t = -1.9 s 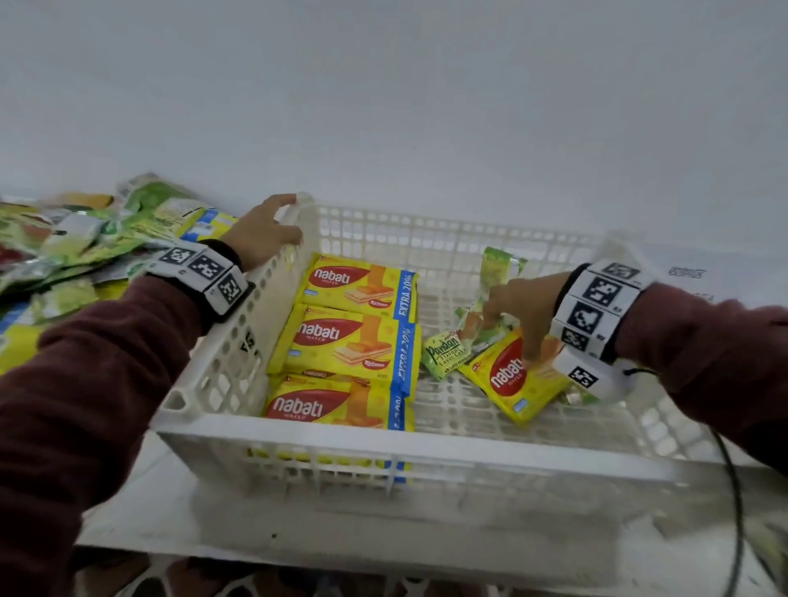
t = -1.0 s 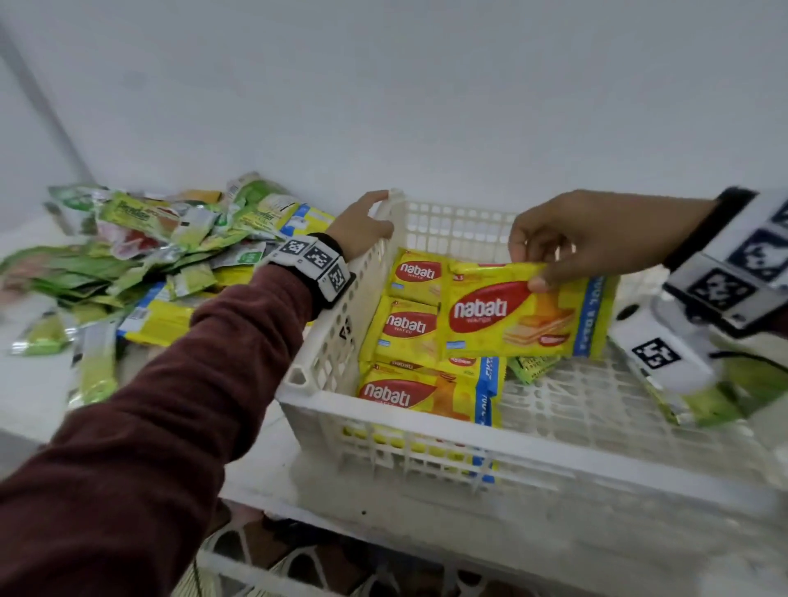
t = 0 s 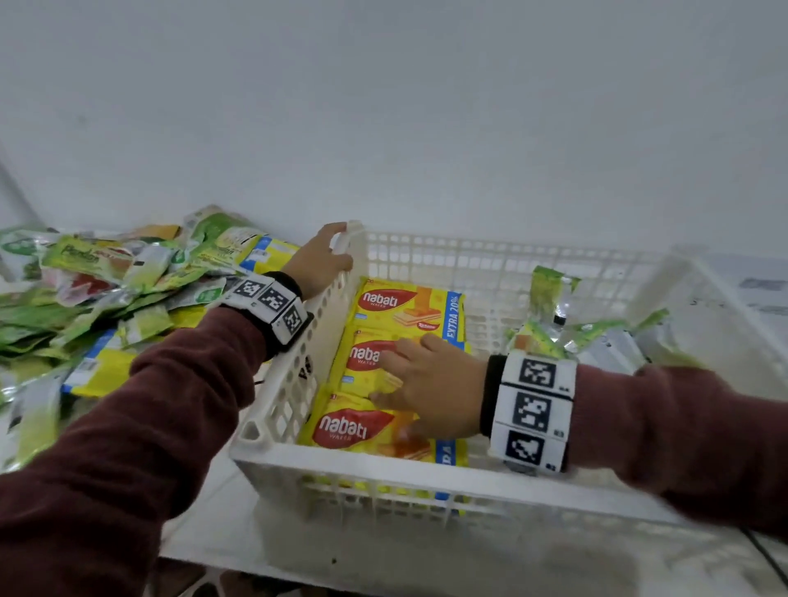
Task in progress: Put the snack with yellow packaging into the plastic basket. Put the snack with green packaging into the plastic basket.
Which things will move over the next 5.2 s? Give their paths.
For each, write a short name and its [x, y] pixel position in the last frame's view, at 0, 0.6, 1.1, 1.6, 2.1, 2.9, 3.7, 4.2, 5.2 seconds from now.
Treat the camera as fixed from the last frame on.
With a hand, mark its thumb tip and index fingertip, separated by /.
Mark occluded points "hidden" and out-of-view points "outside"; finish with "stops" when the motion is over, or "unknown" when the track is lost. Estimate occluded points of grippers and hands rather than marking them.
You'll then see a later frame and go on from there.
yellow Nabati wafer pack: [384, 363] [413, 383] stops
green Pandan cake packet: [532, 341] [532, 341] [531, 367] [542, 369] [535, 369] [533, 365] [525, 287] [515, 267] [507, 240]
green Pandan cake packet: [550, 295] [550, 295] [550, 295] [550, 295] [550, 295] [546, 335] [557, 354] [556, 355] [506, 334]
green Pandan cake packet: [612, 347] [612, 347] [637, 380] [643, 379] [665, 433] [661, 461] stops
left hand: [352, 263]/[350, 227] [448, 190]/[437, 174] [544, 353]/[546, 323] [523, 364]/[511, 333] [506, 359]/[501, 347] [503, 358]/[493, 346] [488, 286]/[501, 286] [487, 266]/[493, 264] [490, 235]/[482, 236]
right hand: [393, 432]/[365, 393] [591, 323]/[572, 272] [604, 407]/[593, 336] [635, 381]/[601, 332] [650, 431]/[634, 410] [557, 317]/[539, 317] [529, 330]/[515, 300] [553, 331]/[527, 318] [510, 328]/[559, 334]

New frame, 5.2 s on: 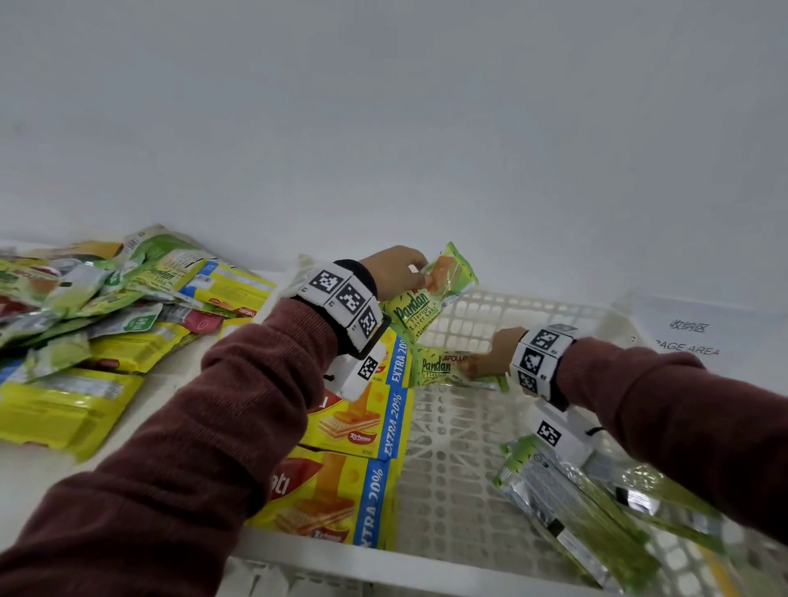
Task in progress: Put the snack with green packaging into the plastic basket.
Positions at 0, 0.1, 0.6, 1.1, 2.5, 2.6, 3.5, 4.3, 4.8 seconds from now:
green Pandan cake packet: [430, 292] [432, 296] [477, 397] [492, 411] [452, 398] stops
green Pandan cake packet: [581, 508] [581, 508] [581, 508] [581, 508] [449, 393] [459, 442] [438, 430] [442, 443] [442, 443]
green Pandan cake packet: [552, 529] [552, 529] [552, 529] [552, 529] [552, 529] [552, 529] [552, 529] [558, 451] [465, 506]
left hand: [430, 276]/[425, 276] [434, 280]/[429, 274] [469, 373]/[477, 371] [474, 394]/[485, 381] [298, 298]/[305, 250] stops
right hand: [450, 368]/[497, 375] [459, 365]/[495, 355] [532, 305]/[526, 295] [531, 299]/[524, 286] [490, 417]/[503, 398] [502, 432]/[497, 445] [459, 455]/[417, 413] [546, 435]/[547, 396] [550, 506]/[496, 491]

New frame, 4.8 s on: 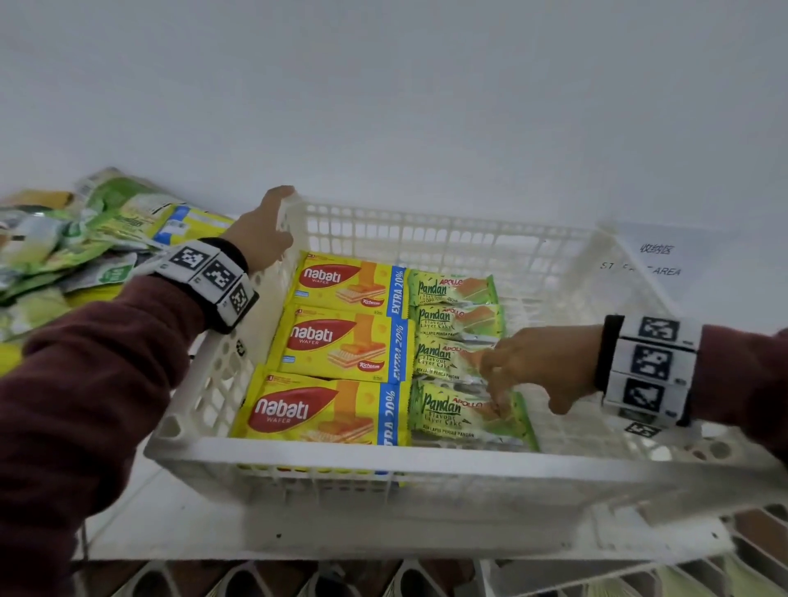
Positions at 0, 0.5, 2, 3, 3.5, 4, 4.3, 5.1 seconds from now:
green Pandan cake packet: [470, 415] [462, 403] [476, 394] stops
green Pandan cake packet: hidden hidden [462, 415] [483, 430] stops
bunch of green snack packets: [47, 259] [47, 259] [47, 259] [47, 259] [47, 259] [47, 259] outside [2, 295]
left hand: [288, 234]/[290, 189] [289, 234]/[289, 189] [287, 233]/[289, 189] [281, 232]/[288, 185] [255, 246]/[241, 209] outside outside outside
right hand: [545, 407]/[496, 401] [476, 410]/[433, 389] [489, 410]/[460, 383] [501, 328]/[473, 308] [356, 274]/[337, 264] outside outside [6, 311]/outside

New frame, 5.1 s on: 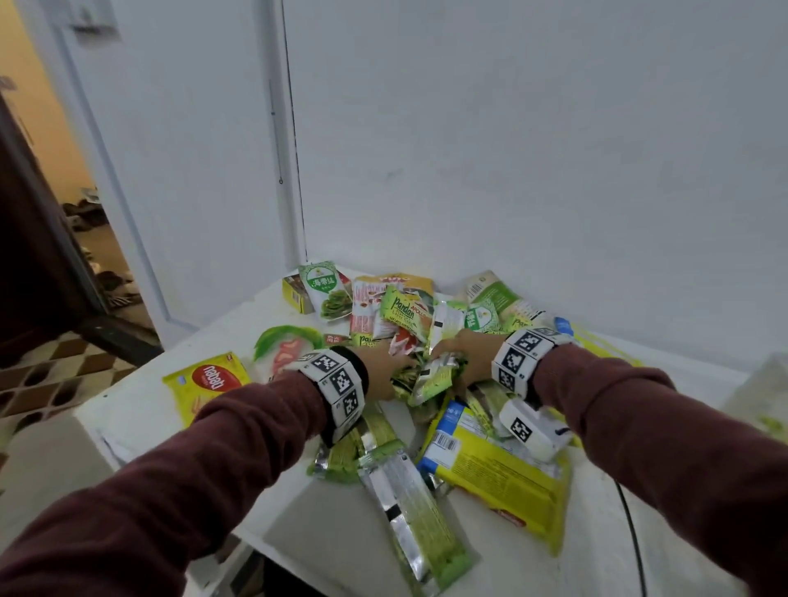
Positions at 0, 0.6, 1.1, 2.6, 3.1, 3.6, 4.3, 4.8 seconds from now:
bunch of green snack packets: [425, 373] [427, 361] [459, 321] outside outside outside stops
left hand: [393, 393]/[414, 358] [375, 357]/[414, 343] [390, 308]/[424, 306] outside outside outside outside outside
right hand: [450, 396]/[430, 358] [471, 358]/[450, 341] [515, 305]/[502, 289] outside outside outside outside outside

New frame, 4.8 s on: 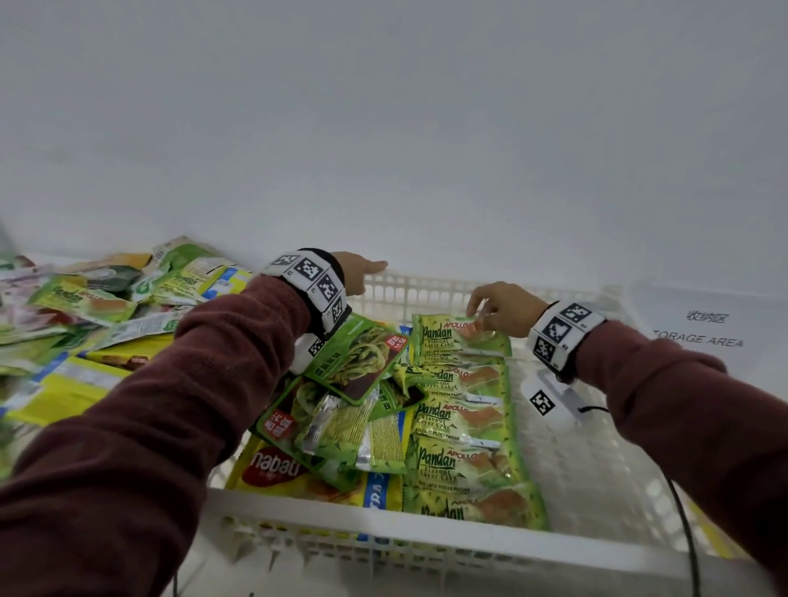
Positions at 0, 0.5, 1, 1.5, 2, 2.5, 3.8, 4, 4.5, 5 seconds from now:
green Pandan cake packet: [337, 427] [337, 427] [383, 413] [435, 396] [483, 463] [469, 465] hidden hidden hidden hidden
green Pandan cake packet: [385, 437] [385, 437] [385, 437] [385, 437] [391, 452] [396, 468] [476, 459] [465, 463] stops
green vegetable snack pouch: [357, 357] [357, 357] [357, 357] [357, 357] [357, 357] [357, 357] [357, 357] [357, 357] [413, 381] [436, 371]
left hand: [359, 285]/[380, 255] [425, 298]/[406, 298] [374, 418]/[361, 401] [436, 373]/[465, 376] [462, 500]/[472, 485] [391, 496]/[413, 465] [435, 423]/[462, 441] [461, 452]/[485, 433] [444, 360]/[440, 348] [435, 392]/[420, 379]
right hand: [481, 323]/[469, 318] [466, 341]/[464, 340] [504, 307]/[503, 276] [505, 311]/[504, 274] [507, 312]/[504, 273] [507, 313]/[505, 274] [508, 313]/[505, 274] [508, 313]/[505, 274] [509, 315]/[505, 275] [592, 252]/[585, 219]

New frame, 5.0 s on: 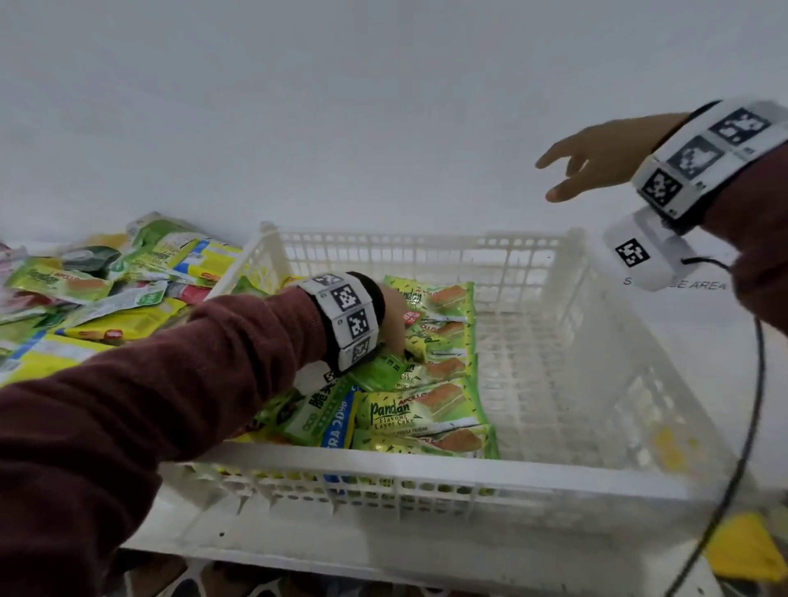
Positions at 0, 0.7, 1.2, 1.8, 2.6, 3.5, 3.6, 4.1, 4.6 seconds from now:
green vegetable snack pouch: [400, 326] [540, 314] [543, 353] [527, 335] [527, 335] hidden hidden hidden hidden
green vegetable snack pouch: [314, 410] [314, 410] [314, 410] [314, 410] [299, 380] [526, 326] [526, 332] [510, 343] [511, 342]
left hand: [398, 345]/[384, 334] [517, 281]/[542, 253] [511, 340]/[499, 335] [494, 199]/[479, 177] [274, 268]/[270, 231] [266, 270]/[282, 243] [266, 269]/[282, 244] [265, 270]/[280, 242] [276, 219]/[278, 187]
right hand: [545, 193]/[542, 160] [572, 258]/[577, 239] [574, 258]/[577, 238] [572, 254]/[580, 234] [323, 376]/[308, 326] [547, 278]/[556, 266] [551, 287]/[554, 270] [520, 390]/[496, 313] [523, 360]/[501, 298]

